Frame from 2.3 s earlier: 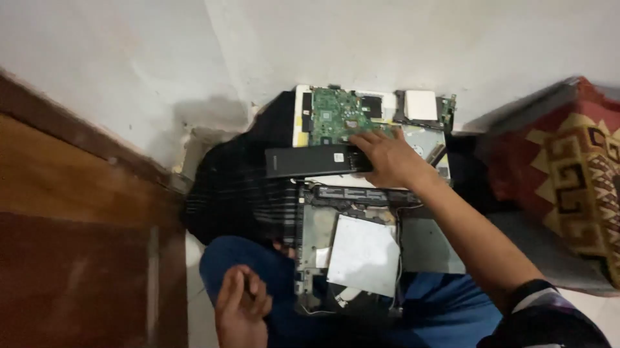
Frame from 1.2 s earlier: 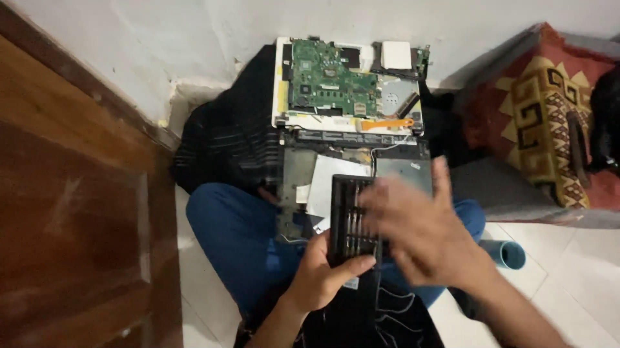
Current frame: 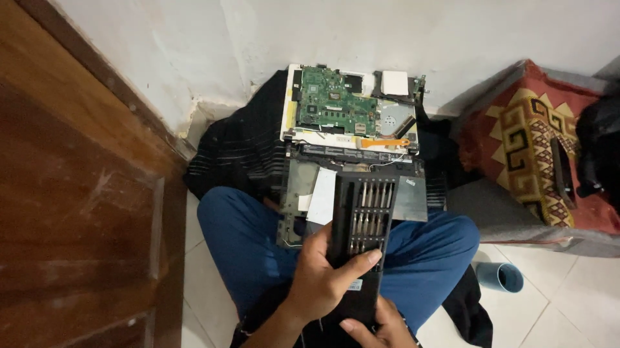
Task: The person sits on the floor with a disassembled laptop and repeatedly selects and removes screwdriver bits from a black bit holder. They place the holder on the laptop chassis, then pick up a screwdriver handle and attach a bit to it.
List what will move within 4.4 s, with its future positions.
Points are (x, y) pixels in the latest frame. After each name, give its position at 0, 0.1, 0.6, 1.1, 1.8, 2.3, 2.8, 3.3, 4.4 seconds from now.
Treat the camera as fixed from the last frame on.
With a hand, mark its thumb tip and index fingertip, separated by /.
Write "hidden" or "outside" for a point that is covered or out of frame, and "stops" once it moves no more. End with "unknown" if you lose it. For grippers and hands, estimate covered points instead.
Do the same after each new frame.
black screwdriver bit holder case: (358, 251) (360, 252) (355, 251) (357, 249) (327, 222) (342, 232) (359, 239) (355, 232) (354, 223)
black screwdriver handle: hidden hidden hidden hidden (371, 264) (381, 205) (375, 182) (369, 183) (348, 180)
left hand: (375, 253)/(372, 240) (376, 251)/(375, 241) (367, 249)/(367, 236) (371, 248)/(369, 237) (338, 211)/(342, 206) (361, 231)/(363, 223) (372, 247)/(377, 237) (366, 240)/(370, 232) (359, 240)/(359, 214)
right hand: (345, 318)/(346, 283) (345, 316)/(343, 282) (338, 313)/(333, 285) (377, 275)/(365, 248) (379, 261)/(375, 265) (383, 212)/(380, 207) (378, 183)/(364, 170) (428, 153)/(425, 182) (349, 201)/(359, 194)

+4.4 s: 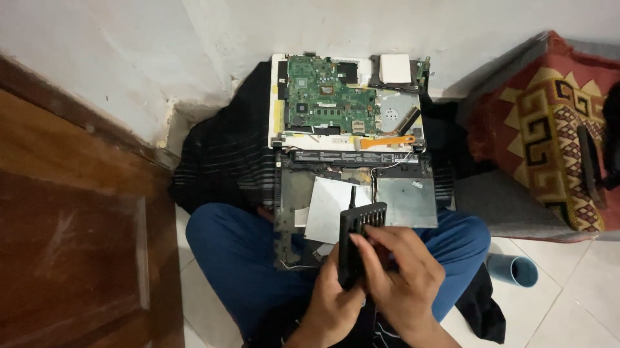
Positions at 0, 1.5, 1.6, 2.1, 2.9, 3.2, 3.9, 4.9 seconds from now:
black screwdriver bit holder case: (361, 251) (366, 268) (366, 267) (363, 266) (366, 272) (367, 267) stops
black screwdriver handle: (352, 201) (361, 213) (360, 213) (359, 214) (361, 217) (359, 215) (362, 214) (370, 213)
left hand: (368, 273)/(366, 240) (375, 285)/(369, 256) (375, 284)/(370, 250) (378, 287)/(372, 258) (376, 293)/(368, 262) (379, 288)/(378, 251) (384, 283)/(383, 262) (382, 286)/(376, 261)
right hand: (355, 238)/(367, 230) (374, 260)/(390, 246) (375, 261)/(390, 245) (377, 257)/(387, 244) (382, 263)/(385, 246) (374, 262)/(383, 247) (376, 261)/(388, 247) (386, 264)/(403, 238)

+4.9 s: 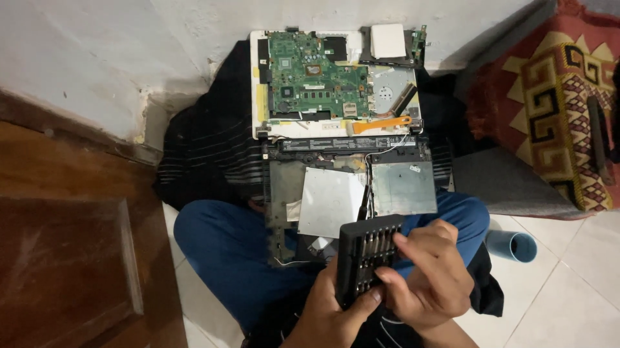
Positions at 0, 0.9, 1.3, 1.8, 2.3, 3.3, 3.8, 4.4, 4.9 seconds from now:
black screwdriver bit holder case: (366, 266) (368, 265) (368, 264) (368, 259) (367, 258) (380, 264) (377, 251) (396, 251) (384, 257)
black screwdriver handle: (363, 208) (364, 209) (363, 206) (365, 195) (360, 194) (359, 200) hidden hidden hidden
left hand: (377, 287)/(371, 258) (382, 285)/(379, 259) (379, 288)/(376, 260) (381, 283)/(379, 254) (377, 278)/(374, 252) (385, 294)/(388, 256) (384, 287)/(389, 249) (393, 299)/(403, 274) (343, 299)/(399, 280)
right hand: (381, 269)/(398, 239) (368, 270)/(368, 256) (370, 266)/(366, 256) (376, 253)/(371, 247) (371, 256)/(367, 245) (381, 269)/(379, 248) (385, 242)/(382, 231) (408, 238)/(410, 229) (396, 240)/(401, 236)

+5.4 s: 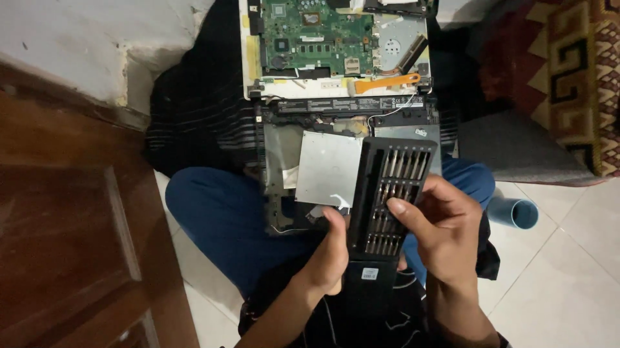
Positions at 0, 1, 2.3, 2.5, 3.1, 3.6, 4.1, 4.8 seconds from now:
black screwdriver bit holder case: (383, 224) (376, 228) (385, 221) (378, 224) (364, 216) (362, 225) stops
black screwdriver handle: hidden hidden (362, 186) (345, 200) (355, 159) (354, 153) stops
small silver screwdriver bit: hidden hidden hidden hidden (367, 215) (367, 224) (406, 249) (399, 237)
left hand: (325, 209)/(408, 236) (351, 222)/(386, 219) (352, 263)/(381, 256) (357, 268)/(385, 226) (344, 246)/(377, 232) (342, 238)/(376, 227) (341, 244)/(384, 259) (340, 241)/(376, 252)
right hand: (393, 201)/(401, 195) (384, 203)/(388, 200) (369, 249)/(388, 233) (377, 247)/(386, 229) (358, 241)/(363, 225) (373, 231)/(369, 216) (410, 250)/(404, 238) (403, 242)/(403, 217)

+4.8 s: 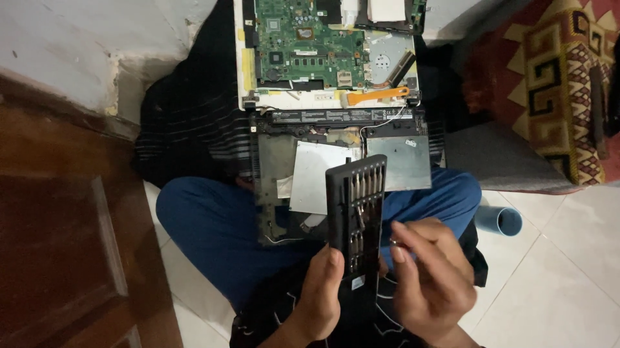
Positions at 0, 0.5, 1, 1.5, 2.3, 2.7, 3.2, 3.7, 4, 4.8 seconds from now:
black screwdriver bit holder case: (355, 235) (356, 222) (346, 239) (292, 243) (247, 234) (295, 214) (294, 200) (300, 198) (292, 198) (294, 204)
black screwdriver handle: (348, 160) (347, 162) (330, 180) (315, 196) (270, 191) (310, 157) hidden hidden hidden hidden
small silver screwdriver bit: (395, 243) (357, 240) (405, 238) (422, 225) (419, 202) (427, 179) (446, 160) (451, 166) hidden hidden
left hand: (337, 248)/(372, 259) (339, 251)/(370, 234) (321, 254)/(338, 268) (260, 226)/(325, 236) (220, 227)/(258, 206) (272, 203)/(324, 207) (274, 185)/(320, 190) (281, 185)/(329, 190) (267, 188)/(315, 186) (269, 196)/(286, 202)
right hand: (399, 248)/(399, 224) (369, 247)/(361, 224) (408, 244)/(411, 225) (425, 229)/(423, 221) (433, 202)/(428, 201) (433, 173)/(428, 174) (459, 157)/(448, 150) (466, 163)/(456, 156) (383, 187)/(379, 198) (314, 212)/(315, 222)

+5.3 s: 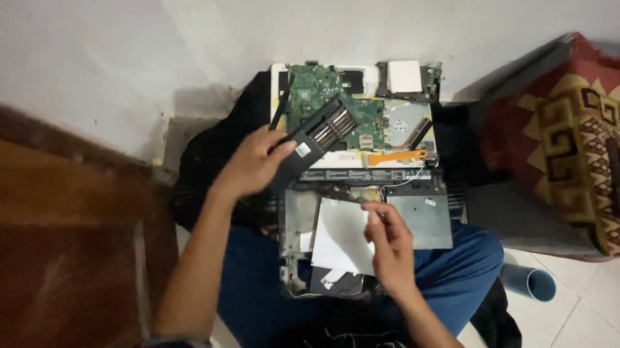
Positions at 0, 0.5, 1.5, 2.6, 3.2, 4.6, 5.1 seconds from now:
black screwdriver bit holder case: (304, 148) (314, 125) (308, 126) stops
black screwdriver handle: (279, 109) (315, 88) (371, 209) (343, 244) (355, 312) (328, 268) (327, 267)
small silver screwdriver bit: hidden (423, 237) (439, 250) hidden hidden (349, 258) (346, 261)
left hand: (292, 144)/(291, 144) (318, 117)/(307, 114) (370, 218)/(368, 213) (359, 251)/(357, 262) (378, 294)/(379, 292) (339, 272)/(333, 270) (337, 273)/(333, 269)
right hand: (373, 215)/(362, 210) (429, 241)/(420, 242) (448, 244)/(445, 241) (415, 230)/(411, 237) (382, 288)/(371, 292) (350, 260)/(350, 257) (349, 262)/(347, 256)

